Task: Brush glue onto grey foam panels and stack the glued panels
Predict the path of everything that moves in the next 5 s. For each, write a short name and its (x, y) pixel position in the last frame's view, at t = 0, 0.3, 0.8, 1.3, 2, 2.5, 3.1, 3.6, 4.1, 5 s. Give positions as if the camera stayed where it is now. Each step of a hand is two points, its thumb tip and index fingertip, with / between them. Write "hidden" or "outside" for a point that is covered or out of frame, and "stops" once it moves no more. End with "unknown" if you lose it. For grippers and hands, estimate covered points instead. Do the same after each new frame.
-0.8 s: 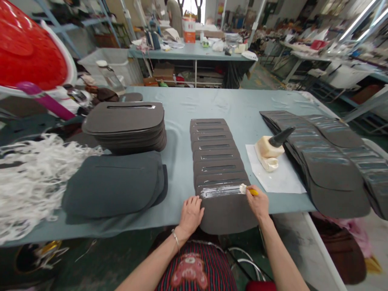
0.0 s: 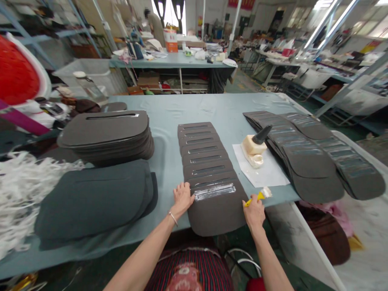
yellow-handled glue brush: (259, 196) (262, 199) (269, 213) (267, 210) (245, 191) (239, 191) (236, 180) (273, 160) (270, 168) (213, 181)
grey slotted foam panel: (218, 205) (218, 206) (224, 214) (220, 211) stops
left hand: (192, 195)/(189, 188) (193, 195)/(192, 190) (197, 202)/(195, 191) (194, 203)/(193, 197) (197, 216)/(196, 209) (196, 216)/(195, 208) (193, 209)/(195, 200) (182, 206)/(180, 209) (185, 205)/(186, 202) (195, 202)/(194, 195)
right hand: (245, 200)/(252, 197) (246, 201)/(255, 199) (255, 213)/(262, 209) (257, 208)/(261, 204) (240, 191)/(240, 192) (235, 190)/(235, 192) (234, 179)/(234, 181) (273, 159)/(269, 161) (265, 167)/(265, 167) (212, 182)/(212, 181)

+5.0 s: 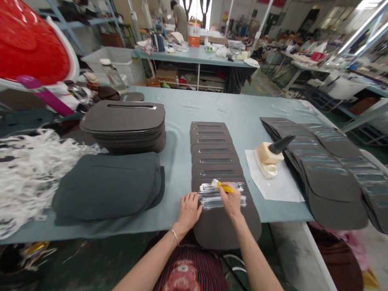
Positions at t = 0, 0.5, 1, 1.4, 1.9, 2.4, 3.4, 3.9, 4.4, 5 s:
yellow-handled glue brush: (223, 187) (249, 188) (224, 190) (213, 190) (237, 195) (220, 175) (248, 177) (296, 175) (290, 181) (207, 169)
left hand: (201, 205)/(202, 198) (201, 205)/(202, 197) (200, 206)/(200, 197) (201, 213)/(204, 203) (202, 213)/(205, 203) (201, 191)/(203, 185) (201, 188)/(202, 183) (191, 186)/(188, 184) (184, 190)/(182, 188) (195, 179)/(196, 174)
right hand: (223, 187)/(222, 187) (248, 188)/(248, 188) (223, 190)/(221, 190) (214, 192)/(212, 191) (241, 196)/(239, 195) (220, 176)/(219, 175) (246, 176)/(244, 177) (299, 174)/(295, 174) (291, 179)/(288, 178) (208, 167)/(208, 169)

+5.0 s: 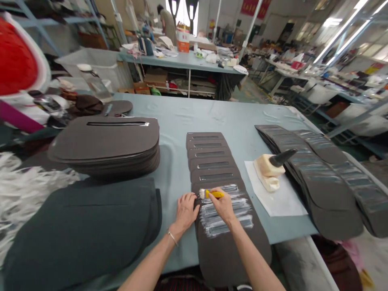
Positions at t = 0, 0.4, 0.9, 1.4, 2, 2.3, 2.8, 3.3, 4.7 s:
yellow-handled glue brush: (211, 194) (245, 188) (214, 184) (242, 176) (239, 174) (210, 176) (233, 170) (235, 165) (290, 185)
left hand: (197, 205)/(199, 199) (196, 205)/(198, 199) (196, 196)/(198, 190) (197, 191)/(199, 188) (197, 188)/(199, 183) (197, 187)/(199, 183) (196, 182)/(198, 179) (195, 178)/(199, 176) (190, 173)/(187, 169)
right hand: (213, 193)/(213, 193) (243, 186)/(243, 187) (214, 184)/(214, 184) (239, 174)/(239, 176) (239, 172)/(239, 173) (212, 176)/(211, 176) (232, 169)/(230, 170) (234, 164)/(233, 165) (291, 183)/(290, 185)

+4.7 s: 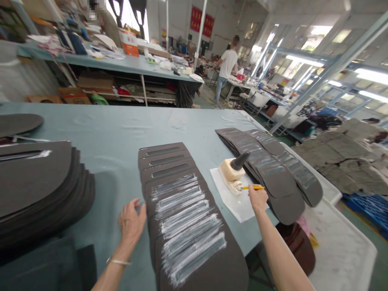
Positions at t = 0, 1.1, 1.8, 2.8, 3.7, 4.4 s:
yellow-handled glue brush: (251, 188) (184, 178) (192, 165) (157, 170) (188, 153) (182, 150)
left hand: (143, 205)/(139, 200) (146, 200)/(151, 195) (145, 190)/(150, 186) (143, 185)/(149, 181) (144, 175)/(147, 172) (143, 172)/(147, 169)
right hand: (251, 185)/(251, 188) (184, 177)/(185, 178) (190, 163)/(190, 164) (162, 168)/(162, 169) (186, 152)/(186, 153) (180, 150)/(180, 150)

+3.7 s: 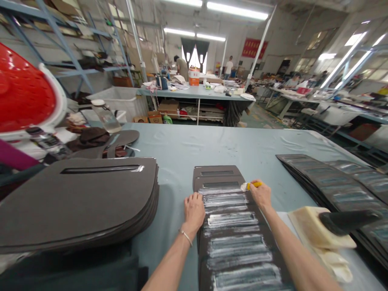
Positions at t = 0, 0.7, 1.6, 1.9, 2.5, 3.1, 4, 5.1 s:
yellow-handled glue brush: (251, 185) (243, 179) (302, 214) outside outside (235, 180) (203, 162) (221, 157)
left hand: (200, 201)/(203, 198) (200, 197)/(203, 194) (202, 199)/(204, 193) (201, 196)/(197, 188) (195, 202)/(192, 195) (196, 182)/(197, 178) (195, 176)/(198, 172) (196, 175)/(198, 172)
right hand: (249, 184)/(247, 184) (240, 179)/(239, 179) (306, 217)/(303, 214) outside outside (236, 178)/(237, 179) (206, 161)/(206, 160) (221, 157)/(221, 157)

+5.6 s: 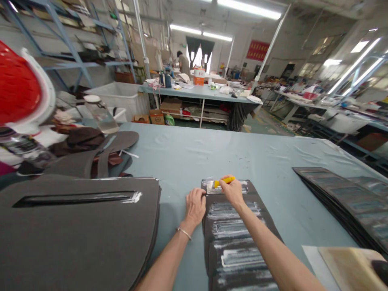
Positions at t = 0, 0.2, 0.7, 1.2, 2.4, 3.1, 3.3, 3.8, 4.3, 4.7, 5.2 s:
yellow-handled glue brush: (221, 183) (224, 187) (227, 187) (266, 192) (248, 191) (256, 207) (227, 217) (280, 218) (273, 232) (286, 233) (248, 245)
left hand: (204, 198)/(207, 194) (205, 205)/(210, 202) (206, 205)/(210, 202) (206, 210)/(212, 205) (207, 210)/(208, 203) (216, 229)/(217, 226) (217, 239)/(220, 232) (213, 240)/(218, 233) (220, 268)/(225, 254) (220, 268)/(225, 255) (220, 267)/(225, 260)
right hand: (223, 181)/(221, 180) (229, 186)/(228, 185) (230, 186)/(228, 185) (266, 190)/(265, 189) (250, 192)/(248, 191) (258, 207)/(255, 205) (234, 216)/(231, 213) (280, 219)/(277, 217) (276, 231)/(272, 230) (282, 231)/(278, 230) (248, 246)/(244, 245)

